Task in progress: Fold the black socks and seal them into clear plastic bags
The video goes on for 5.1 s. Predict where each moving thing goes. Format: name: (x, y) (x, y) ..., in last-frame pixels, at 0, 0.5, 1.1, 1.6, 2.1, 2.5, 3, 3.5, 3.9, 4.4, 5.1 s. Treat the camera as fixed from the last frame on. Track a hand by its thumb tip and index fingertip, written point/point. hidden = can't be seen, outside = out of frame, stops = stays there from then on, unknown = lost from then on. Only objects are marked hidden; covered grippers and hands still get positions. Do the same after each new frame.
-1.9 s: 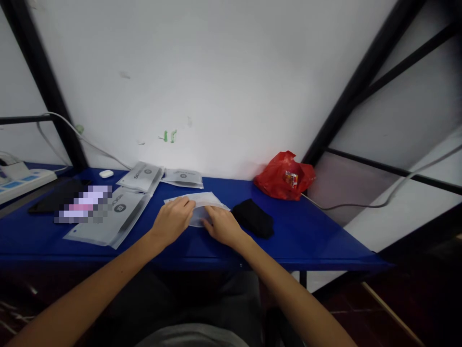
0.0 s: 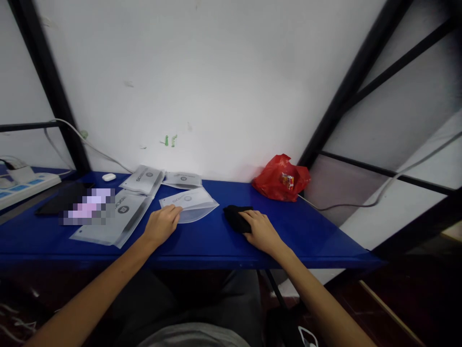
frosted plastic zip bag with logo: (191, 203) (194, 203) (191, 199) (188, 198) (191, 196) (189, 193) (191, 193) (196, 203) (203, 204) (201, 206) (199, 211)
folded black sock: (238, 218) (234, 214) (228, 213) (199, 220) (200, 217) (203, 215) (197, 217) (199, 223) (197, 221) (192, 218) hidden
left hand: (177, 213)/(181, 210) (183, 209)/(186, 210) (180, 206)/(185, 203) (186, 207)/(191, 207) (191, 203)/(196, 205) (191, 204)/(196, 205) (196, 205)/(201, 208) (196, 215)/(203, 212) (185, 216)/(195, 213) (185, 215)/(192, 210) (180, 228)/(188, 223)
right hand: (247, 231)/(238, 214) (245, 225)/(230, 206) (241, 223)/(227, 200) (215, 229)/(196, 213) (214, 227)/(196, 211) (216, 225)/(201, 202) (206, 216)/(194, 208) (201, 215)/(194, 212) (204, 210)/(195, 203) (197, 230)/(190, 218) (209, 238)/(203, 228)

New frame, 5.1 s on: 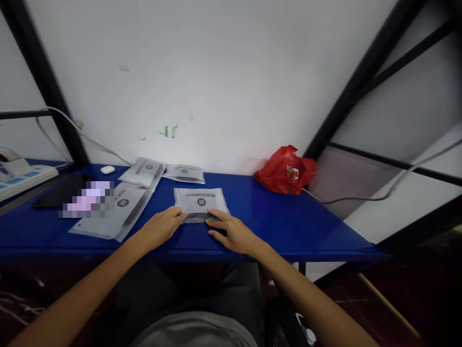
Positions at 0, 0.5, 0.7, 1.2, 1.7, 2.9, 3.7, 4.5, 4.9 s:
left hand: (181, 221)/(189, 216) (179, 219)/(187, 216) (182, 220)/(188, 217) (181, 219)/(186, 218) (178, 217)/(179, 222) (179, 201)/(179, 201) (188, 205)/(190, 213) (188, 209)/(189, 212) (174, 204)/(178, 208)
right hand: (211, 232)/(205, 222) (213, 230)/(208, 220) (212, 231)/(206, 222) (211, 231)/(208, 219) (213, 225)/(212, 220) (207, 204)/(203, 205) (199, 209)/(192, 211) (205, 211)/(199, 210) (217, 208)/(213, 209)

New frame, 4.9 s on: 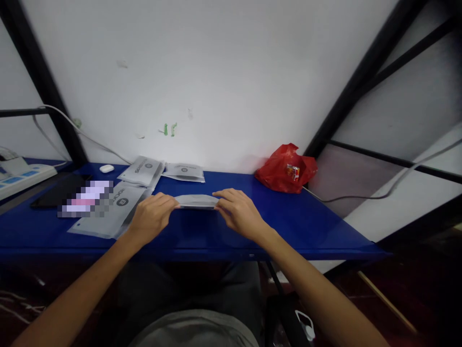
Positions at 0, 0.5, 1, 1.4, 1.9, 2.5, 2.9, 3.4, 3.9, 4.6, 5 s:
frosted plastic zip bag with logo: (196, 201) (196, 207) (196, 208) (195, 209) (193, 212) (193, 215) (162, 200) (121, 197) (122, 198) (117, 198) (117, 198)
left hand: (174, 204)/(178, 208) (185, 210)/(186, 196) (177, 206)/(176, 202) (169, 208)/(166, 215) (164, 211)/(167, 214) (162, 211)/(166, 216) (125, 202)/(132, 203) (80, 206)/(88, 206) (129, 186)/(126, 177) (184, 195)/(178, 191) (188, 193)/(184, 190)
right hand: (217, 206)/(213, 208) (221, 203)/(218, 199) (216, 202)/(220, 201) (221, 200)/(221, 202) (220, 201)/(219, 203) (222, 203)/(218, 201) (196, 183)/(191, 182) (154, 175)/(148, 174) (161, 179)/(161, 175) (206, 193)/(205, 188) (200, 182)/(199, 180)

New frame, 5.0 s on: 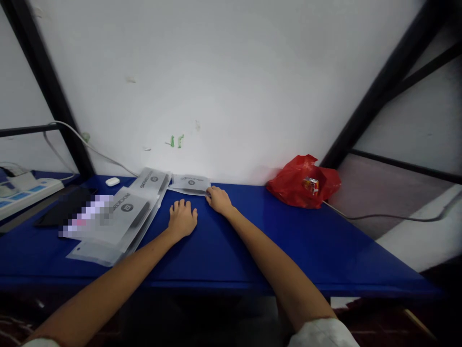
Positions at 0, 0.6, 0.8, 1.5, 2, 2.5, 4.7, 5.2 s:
frosted plastic zip bag with logo: (191, 184) (195, 207) (202, 213) (201, 212) (203, 214) (220, 220) (224, 238) (225, 247)
left hand: (194, 210)/(190, 206) (207, 219)/(208, 220) (213, 228)/(212, 229) (210, 223)/(211, 224) (219, 224)/(217, 226) (205, 235)/(202, 239) (196, 208)/(195, 208) (190, 217)/(194, 220)
right hand: (207, 196)/(206, 194) (221, 219)/(217, 220) (227, 228)/(222, 228) (227, 225)/(224, 228) (229, 226)/(224, 227) (252, 213)/(247, 210) unknown

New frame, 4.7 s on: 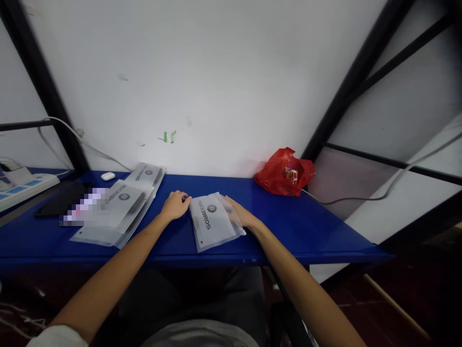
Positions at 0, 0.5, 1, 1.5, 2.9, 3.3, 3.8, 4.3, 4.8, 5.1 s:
frosted plastic zip bag with logo: (214, 221) (213, 226) (197, 214) (145, 193) stops
black fabric garment: hidden hidden (231, 209) (228, 209) (213, 206) (215, 205) (221, 210) (201, 211) (201, 211) (204, 207)
left hand: (190, 197)/(189, 197) (185, 205)/(187, 208) (169, 189)/(173, 191) (177, 206)/(175, 202) (191, 202)/(193, 197) (226, 216)/(222, 207) (216, 200)/(216, 204) (193, 206)/(190, 205) (188, 203)/(192, 202) (173, 186)/(172, 187)

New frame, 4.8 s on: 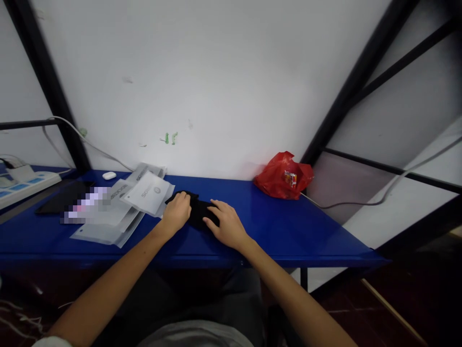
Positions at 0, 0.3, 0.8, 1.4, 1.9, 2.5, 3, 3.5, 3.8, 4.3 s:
black fabric garment: (200, 212) (203, 208) (212, 207) (209, 203) (208, 215) (209, 214) (208, 213) (205, 201) (210, 212) (210, 210)
left hand: (188, 204)/(191, 203) (173, 186)/(173, 188) (187, 204)/(188, 207) (186, 193)/(187, 192) (191, 214)/(188, 212) (191, 223)/(188, 217) (188, 223)/(186, 218) (190, 202)/(188, 201) (199, 211)/(195, 211) (198, 208)/(193, 199)
right hand: (207, 218)/(207, 210) (230, 215)/(227, 210) (236, 206)/(235, 203) (235, 199)/(233, 201) (235, 210)/(235, 215) (239, 222)/(232, 220) (221, 223)/(221, 215) (225, 203)/(222, 202) (226, 218)/(232, 221) (227, 206)/(229, 199)

